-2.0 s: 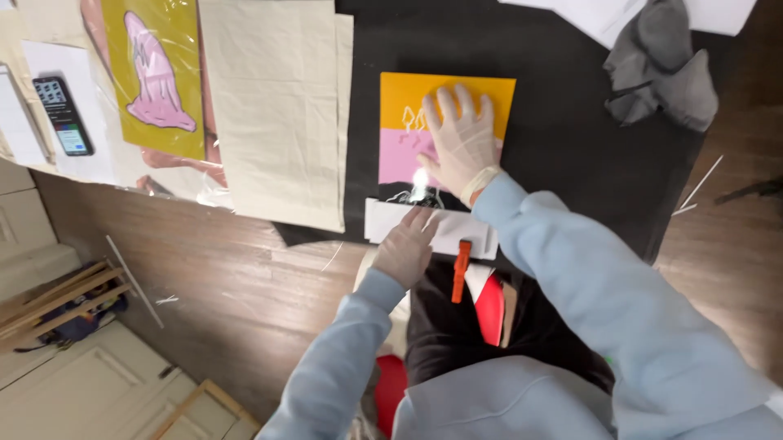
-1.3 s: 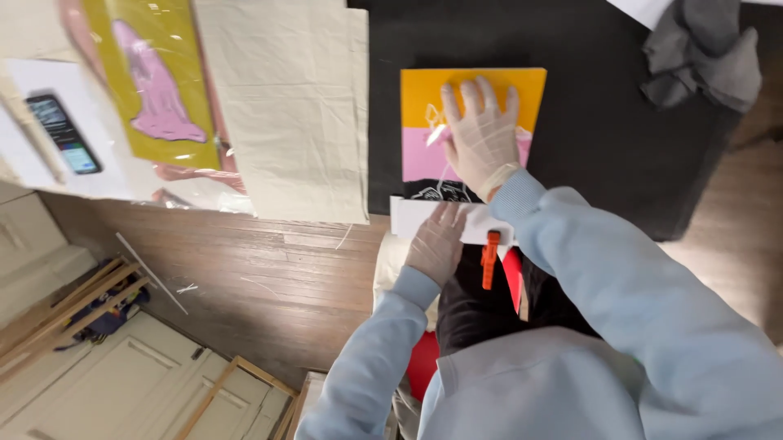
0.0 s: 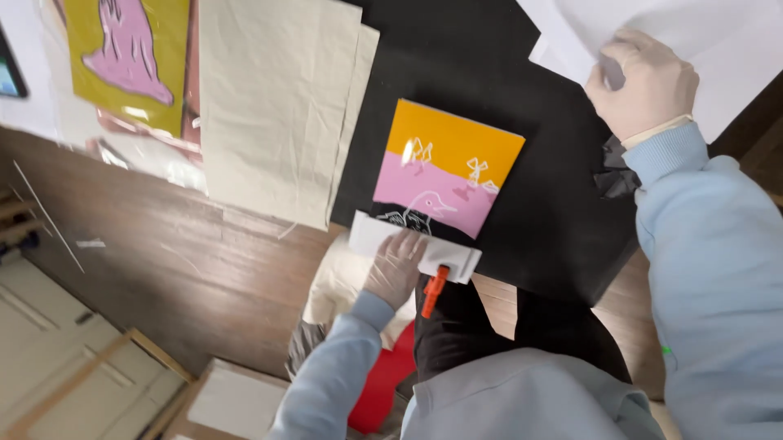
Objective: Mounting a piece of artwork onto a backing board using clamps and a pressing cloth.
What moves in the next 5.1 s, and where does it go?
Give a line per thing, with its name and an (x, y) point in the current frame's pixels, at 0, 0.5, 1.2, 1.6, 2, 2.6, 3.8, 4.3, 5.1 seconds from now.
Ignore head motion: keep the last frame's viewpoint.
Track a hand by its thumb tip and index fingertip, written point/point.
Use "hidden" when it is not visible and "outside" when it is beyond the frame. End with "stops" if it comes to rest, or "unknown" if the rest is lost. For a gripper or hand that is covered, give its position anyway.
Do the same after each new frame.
white paper sheet: (655, 43) (449, 110) (445, 130) stops
gray cloth: (615, 171) (615, 171) (615, 171) (615, 171) (615, 171) (615, 171) (612, 155) (471, 145) (467, 107)
left hand: (414, 269)/(422, 238) (411, 266)/(417, 240) (417, 264)/(412, 238) (422, 259)/(413, 238) (425, 244)/(401, 208) (403, 211)/(398, 154) (409, 169)/(401, 126) (412, 166)/(402, 134) (411, 166)/(408, 145)
right hand: (605, 78)/(615, 55) (467, 199)/(463, 194) (432, 183)/(416, 135) (432, 185)/(416, 135) (434, 183)/(414, 134) (433, 184)/(411, 138) (583, 168)/(597, 139) (447, 170)/(426, 169) (433, 145)/(425, 146)

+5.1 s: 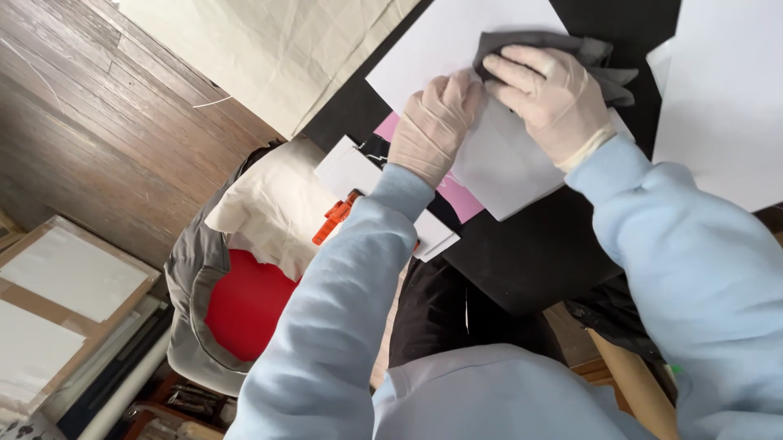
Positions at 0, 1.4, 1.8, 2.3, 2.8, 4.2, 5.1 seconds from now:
white paper sheet: (495, 98) (495, 98) (495, 98) (495, 98) (495, 98) (460, 68) (589, 82)
gray cloth: (557, 61) (556, 132) (507, 17) (558, 104) (587, 135) (614, 210) (614, 210)
white card strips: (351, 171) (351, 171) (351, 171) (351, 171) (351, 171) (352, 195) (374, 212)
left hand: (458, 105)/(472, 76) (484, 142)/(461, 73) (483, 142)/(464, 72) (483, 143)/(464, 74) (478, 141)/(455, 73) (376, 195)/(373, 189) (376, 205)/(371, 205)
right hand: (508, 93)/(495, 89) (534, 149)/(518, 141) (474, 35)/(457, 31) (521, 116)/(506, 103) (558, 157)/(543, 144) (480, 115)/(481, 97) unknown

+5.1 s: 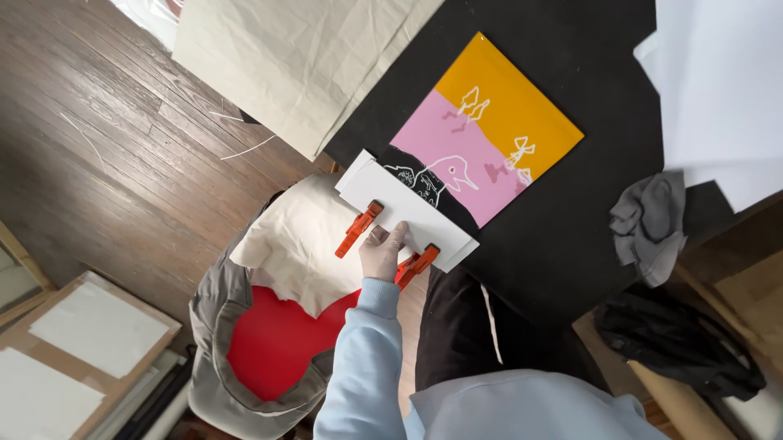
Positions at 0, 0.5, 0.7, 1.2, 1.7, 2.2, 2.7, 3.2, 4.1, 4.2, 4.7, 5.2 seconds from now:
orange, pink and black bird artwork: (471, 149) (471, 149) (471, 149) (471, 149) (471, 149) (471, 149) (471, 149) (471, 149) (471, 149) (471, 149) (471, 149) (449, 188)
white paper sheet: (610, 94) (706, 98) stops
orange spring clamp: (417, 265) (417, 265) (417, 265) (417, 265) (411, 268) (356, 304) (410, 21) (398, 54) stops
orange spring clamp: (358, 229) (358, 229) (358, 229) (358, 229) (358, 229) (358, 229) (359, 223) (360, 219) outside outside (573, 7) (573, 7)
white card strips: (407, 211) (429, 207) (428, 210) (358, 229) (388, 220) (388, 220) (388, 220) (388, 220) (388, 220) (388, 220) (392, 244) (387, 241)
left hand: (402, 224)/(397, 225) (397, 224)/(395, 221) (396, 225)/(394, 224) (394, 228)/(390, 224) (417, 273)/(405, 265) (363, 314)/(349, 288) (406, 58)/(382, 3) (371, 241)/(347, 213) (544, 10)/outside outside (368, 253)/(370, 244) (371, 246)/(374, 233)

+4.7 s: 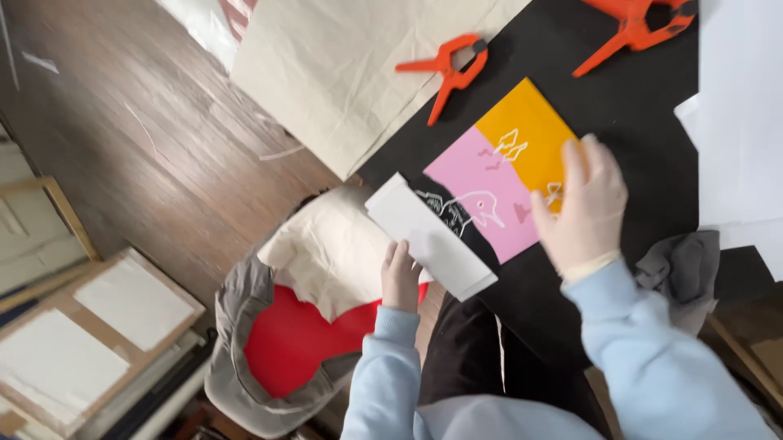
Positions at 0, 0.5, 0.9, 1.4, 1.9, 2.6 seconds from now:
orange, pink and black bird artwork: (489, 189) (490, 193) (502, 180) (516, 176) (559, 142) (518, 175)
white card strips: (431, 237) (426, 233) (402, 233) (367, 147) outside hidden
left hand: (404, 244)/(407, 235) (409, 237)/(412, 226) (382, 241)/(386, 242) (329, 155)/(341, 146) outside (455, 243)/(429, 223)
right hand: (536, 194)/(571, 141) (577, 158)/(579, 140) (611, 142)/(609, 123) (614, 142)/(612, 124) (658, 146)/(672, 112) (539, 204)/(539, 181)

